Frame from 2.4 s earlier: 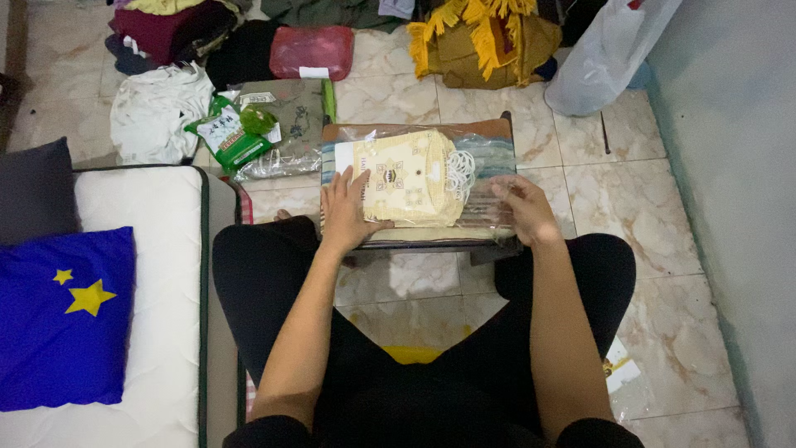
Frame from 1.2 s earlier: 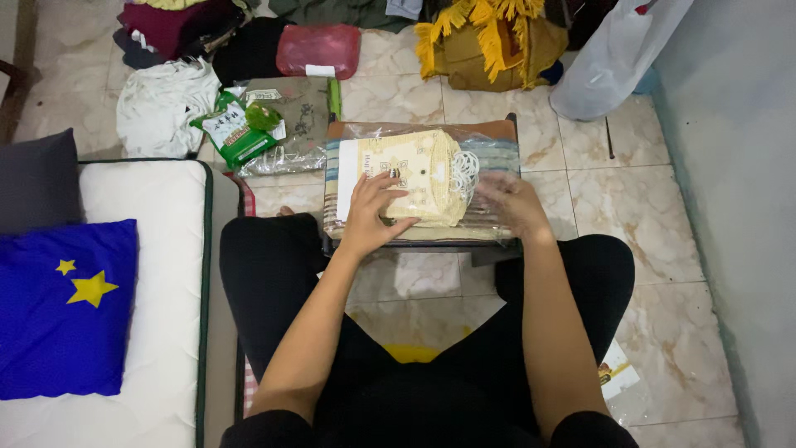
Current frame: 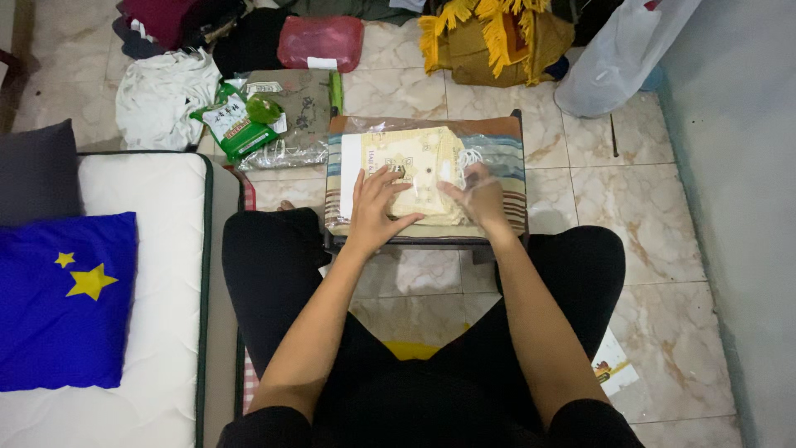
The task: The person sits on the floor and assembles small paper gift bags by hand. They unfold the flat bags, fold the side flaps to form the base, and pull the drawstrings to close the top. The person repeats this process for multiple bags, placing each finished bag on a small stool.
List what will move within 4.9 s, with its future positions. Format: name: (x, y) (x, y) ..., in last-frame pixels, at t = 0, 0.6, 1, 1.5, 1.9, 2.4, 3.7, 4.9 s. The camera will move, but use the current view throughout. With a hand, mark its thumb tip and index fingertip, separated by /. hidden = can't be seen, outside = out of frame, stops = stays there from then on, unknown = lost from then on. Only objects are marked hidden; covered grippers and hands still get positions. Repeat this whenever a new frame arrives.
cream and gold paper gift bag: (403, 174) (431, 178) (544, 164) (544, 119) (431, 187) (466, 218) (391, 229) (448, 256)
left hand: (421, 219)/(408, 188) (421, 225)/(399, 171) (420, 222)/(398, 173) (456, 225)/(440, 175) (401, 210)/(406, 205) (472, 326)/(457, 207) (312, 254)/(375, 182) (465, 322)/(429, 184)
right hand: (439, 187)/(464, 179) (483, 190)/(484, 184) (603, 168)/(601, 167) (593, 188)/(617, 178) (492, 200)/(524, 163) (484, 187)/(486, 166) (450, 233)/(464, 179) (475, 344)/(474, 185)

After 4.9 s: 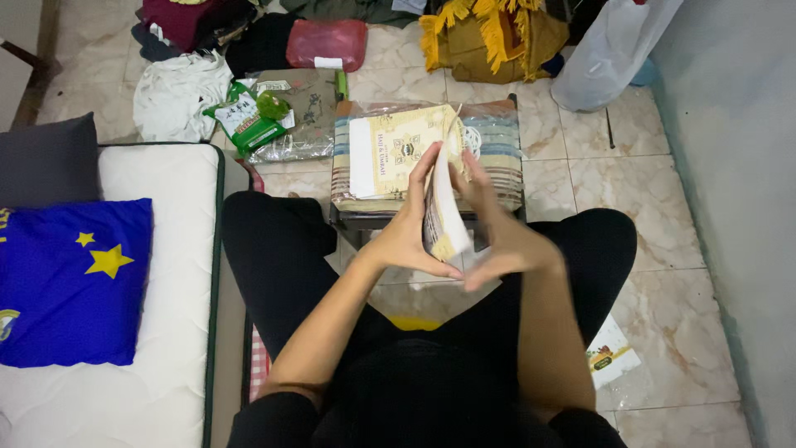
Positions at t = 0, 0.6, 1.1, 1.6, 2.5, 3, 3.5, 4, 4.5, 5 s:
cream and gold paper gift bag: (444, 209) (436, 204) (440, 213) (448, 228) (448, 218) (462, 207) (435, 209) (439, 205) (414, 175) (441, 203)
left hand: (460, 278)/(428, 149) (457, 259)/(447, 169) (452, 280)/(464, 179) (454, 280)/(456, 201) (450, 212)/(445, 205) (466, 272)/(459, 197) (472, 245)/(408, 200) (470, 239)/(415, 199) (421, 214)/(402, 156) (437, 203)/(418, 167)
right hand: (469, 295)/(469, 151) (488, 185)/(473, 179) (484, 195)/(473, 198) (479, 201)/(471, 205) (463, 232)/(461, 205) (480, 224)/(485, 221) (454, 237)/(451, 220) (466, 221)/(464, 205) (440, 250)/(486, 150) (433, 230)/(472, 160)

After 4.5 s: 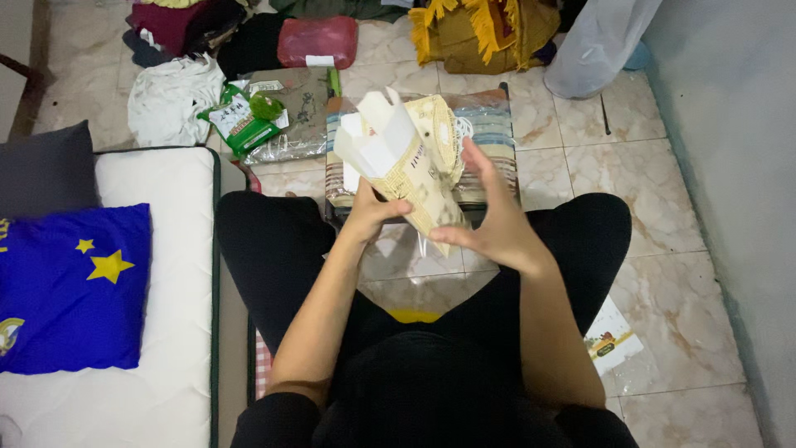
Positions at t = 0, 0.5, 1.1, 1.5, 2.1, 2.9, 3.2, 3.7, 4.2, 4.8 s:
cream and gold paper gift bag: (403, 168) (431, 194) (432, 183) (421, 171) (433, 173) (427, 168) (404, 170) (472, 169) (448, 209) (424, 180)
left hand: (411, 206)/(391, 150) (427, 194)/(407, 160) (435, 213)/(414, 164) (433, 217)/(394, 147) (432, 227)/(397, 145) (436, 218)/(381, 144) (441, 202)/(347, 167) (429, 223)/(410, 195) (430, 264)/(415, 151) (432, 230)/(381, 136)
right hand: (429, 241)/(470, 138) (423, 222)/(461, 149) (431, 230)/(464, 154) (434, 219)/(496, 158) (429, 224)/(441, 190) (434, 219)/(460, 196) (412, 233)/(453, 184) (427, 211)/(518, 155) (437, 261)/(495, 153) (417, 246)/(431, 216)

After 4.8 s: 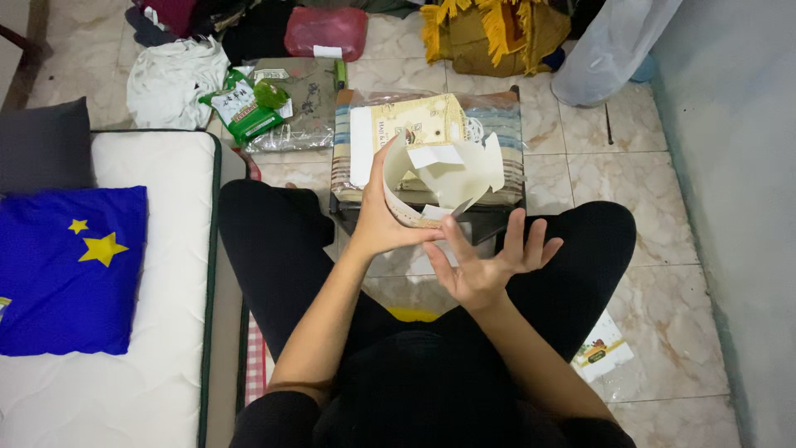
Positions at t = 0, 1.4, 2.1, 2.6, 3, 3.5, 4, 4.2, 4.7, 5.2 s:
cream and gold paper gift bag: (440, 180) (446, 204) (455, 178) (451, 187) (456, 192) (457, 197) (452, 185) (427, 176) (465, 190) (458, 207)
left hand: (445, 232)/(400, 134) (446, 241)/(419, 154) (455, 228)/(406, 161) (448, 229)/(429, 186) (444, 212)/(423, 200) (449, 209)/(426, 155) (456, 215)/(431, 162) (453, 208)/(420, 169) (455, 230)/(419, 174) (449, 234)/(439, 198)
right hand: (428, 247)/(445, 217) (414, 240)/(441, 183) (462, 208)/(476, 173) (480, 220)/(471, 192) (478, 206)/(484, 189) (474, 200)/(503, 173) (456, 208)/(465, 193) (422, 225)/(455, 189) (464, 217)/(489, 191) (463, 236)/(478, 207)

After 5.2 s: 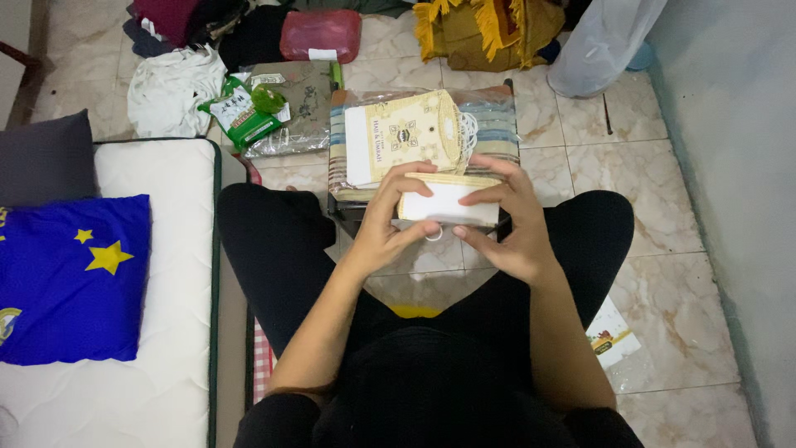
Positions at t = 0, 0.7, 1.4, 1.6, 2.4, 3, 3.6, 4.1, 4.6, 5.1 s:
cream and gold paper gift bag: (448, 203) (440, 189) (430, 176) (432, 177) (423, 172) (423, 169) (411, 166) (447, 161) (426, 197) (417, 198)
left hand: (441, 230)/(428, 194) (447, 229)/(428, 193) (449, 219)/(423, 194) (448, 224)/(421, 196) (436, 222)/(421, 208) (444, 217)/(421, 209) (435, 214)/(431, 203) (447, 231)/(450, 190) (448, 238)/(426, 160) (449, 232)/(416, 184)
right hand: (455, 232)/(467, 202) (454, 201)/(475, 191) (452, 194)/(471, 196) (450, 194)/(469, 190) (443, 192)/(474, 174) (445, 192)/(479, 177) (450, 191)/(471, 173) (477, 178)/(496, 140) (446, 191)/(457, 170) (437, 195)/(439, 182)

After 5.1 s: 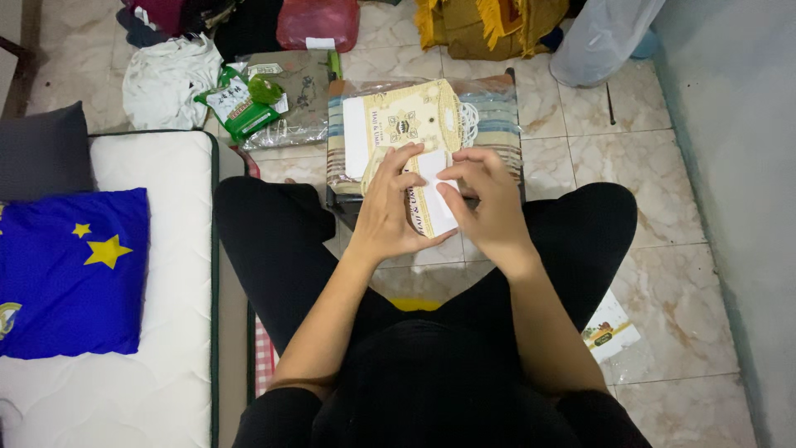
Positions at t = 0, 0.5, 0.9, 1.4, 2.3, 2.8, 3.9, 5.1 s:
cream and gold paper gift bag: (419, 192) (429, 195) (435, 198) (431, 193) (380, 169) (396, 181) (415, 186) (411, 179)
left hand: (452, 226)/(419, 177) (449, 233)/(428, 186) (448, 230)/(423, 188) (447, 226)/(416, 182) (426, 191)/(401, 176) (439, 212)/(404, 181) (443, 219)/(419, 183) (444, 206)/(418, 172)
right hand: (440, 188)/(442, 175) (455, 175)/(453, 161) (438, 196)/(452, 162) (440, 194)/(453, 157) (431, 183)/(431, 175) (430, 184)/(425, 178) (433, 199)/(449, 163) (442, 189)/(443, 163)

